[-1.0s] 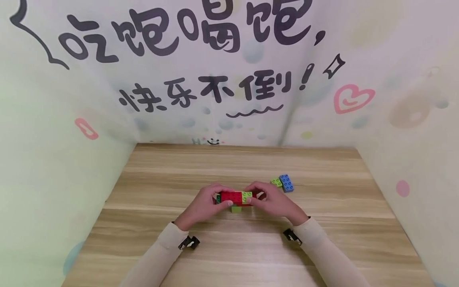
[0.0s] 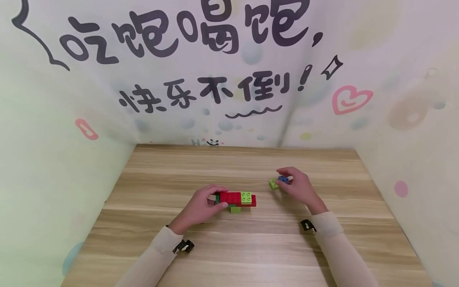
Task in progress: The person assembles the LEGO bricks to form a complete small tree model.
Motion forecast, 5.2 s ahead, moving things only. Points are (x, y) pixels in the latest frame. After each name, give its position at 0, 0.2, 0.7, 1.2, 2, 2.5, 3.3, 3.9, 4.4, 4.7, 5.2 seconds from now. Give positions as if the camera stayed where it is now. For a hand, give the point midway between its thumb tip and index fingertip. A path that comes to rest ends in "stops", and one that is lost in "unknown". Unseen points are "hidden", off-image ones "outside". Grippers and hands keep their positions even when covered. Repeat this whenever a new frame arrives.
blue rectangular LEGO brick: (284, 180) (285, 183) (284, 181) (285, 179) (273, 176) (257, 180) (238, 191) (235, 193) stops
right hand: (276, 176) (280, 175) (283, 180) (284, 179) (272, 176) (257, 180) (237, 190) (233, 193) stops

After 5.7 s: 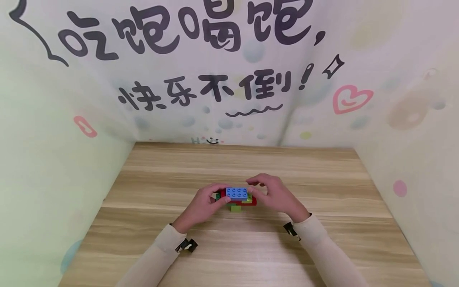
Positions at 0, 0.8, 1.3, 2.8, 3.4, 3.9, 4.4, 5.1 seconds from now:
lime green square LEGO brick: (275, 183) (275, 183) (274, 181) (255, 176) (240, 184) (236, 188) stops
right hand: (246, 186) (268, 176) (271, 181) (251, 179) (235, 186) (232, 190) stops

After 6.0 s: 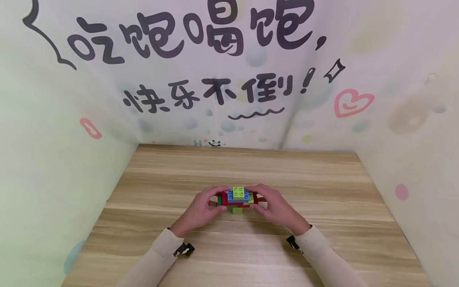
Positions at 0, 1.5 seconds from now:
blue rectangular LEGO brick: (238, 198) (239, 183)
lime green square LEGO brick: (238, 191) (239, 176)

